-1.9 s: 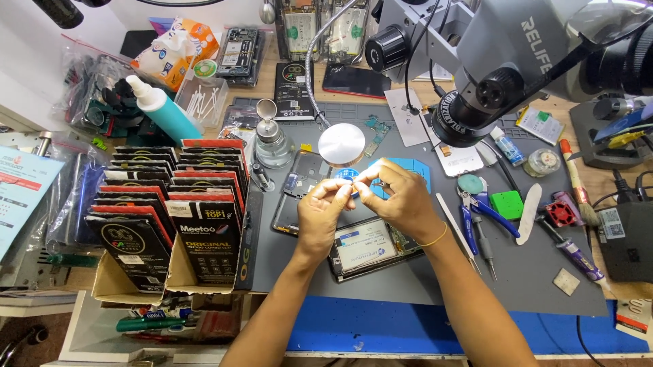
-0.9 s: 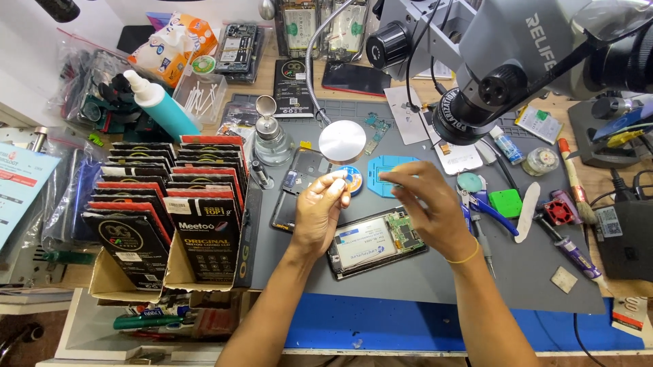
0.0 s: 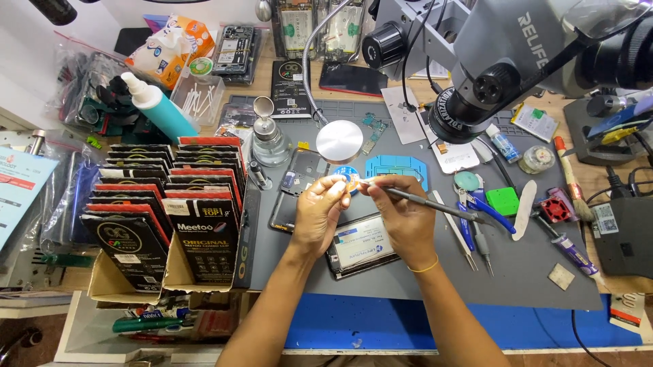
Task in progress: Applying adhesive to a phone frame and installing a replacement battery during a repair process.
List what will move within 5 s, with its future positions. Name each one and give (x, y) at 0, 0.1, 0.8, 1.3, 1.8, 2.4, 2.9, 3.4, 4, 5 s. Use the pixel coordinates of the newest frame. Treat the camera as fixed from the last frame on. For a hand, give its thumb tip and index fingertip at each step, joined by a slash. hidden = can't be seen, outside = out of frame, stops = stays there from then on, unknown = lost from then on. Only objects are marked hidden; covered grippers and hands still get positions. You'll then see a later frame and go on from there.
gray-handled precision knife: (420, 201) (404, 200) (401, 211) (401, 211) (402, 212) (403, 213) (407, 216) (388, 222) stops
left hand: (343, 184)/(344, 175) (344, 184)/(345, 177) (346, 185)/(346, 180) (346, 185)/(346, 180) (347, 185)/(349, 182) (347, 186)/(348, 183) (345, 186)/(345, 182) (344, 189)/(342, 184) (346, 189)/(348, 184) (350, 191)/(353, 184)
right hand: (370, 188)/(375, 179) (365, 190)/(369, 174) (363, 194)/(362, 183) (362, 194)/(361, 183) (363, 194)/(360, 183) (364, 195)/(363, 184) (370, 189)/(367, 181) (349, 199)/(351, 193) (357, 194)/(357, 193) (363, 193)/(365, 195)

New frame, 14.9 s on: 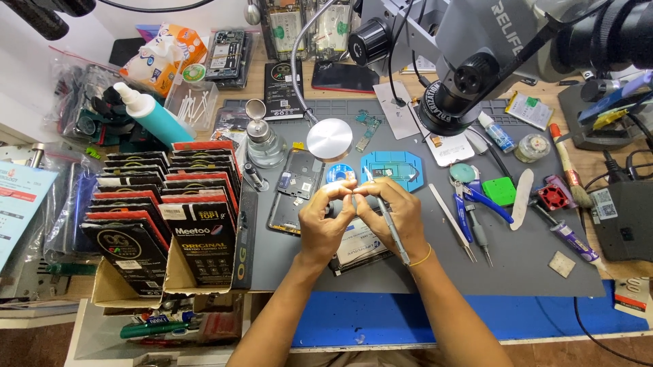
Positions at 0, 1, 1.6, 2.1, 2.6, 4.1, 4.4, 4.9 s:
gray-handled precision knife: (389, 219) (390, 217) (402, 213) (401, 210) (395, 215) (380, 224) (382, 224) (392, 219)
right hand: (357, 195)/(357, 194) (359, 196)/(362, 196) (369, 194)/(367, 192) (375, 188)/(374, 189) (360, 189)/(360, 188) (362, 196)/(361, 196) (362, 197)/(361, 197) (367, 193)/(366, 194)

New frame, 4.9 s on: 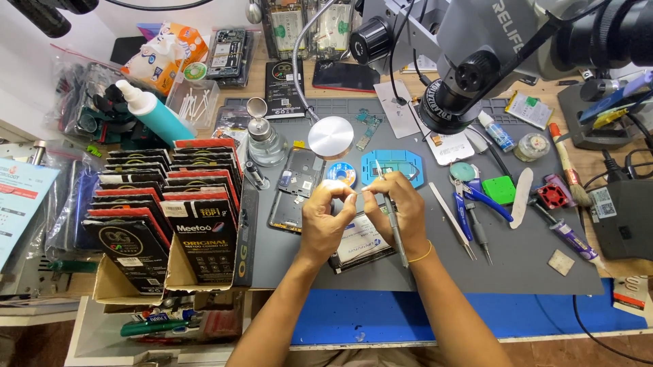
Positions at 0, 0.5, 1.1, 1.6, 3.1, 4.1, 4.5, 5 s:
tiny phone component: hidden hidden (353, 189) (351, 189) (358, 191) (363, 195) (362, 199) (363, 201)
right hand: (368, 191)/(367, 192) (367, 191)/(368, 191) (359, 195)/(361, 196) (356, 201)/(358, 194) (362, 193)/(363, 194) (366, 198)/(368, 200) stops

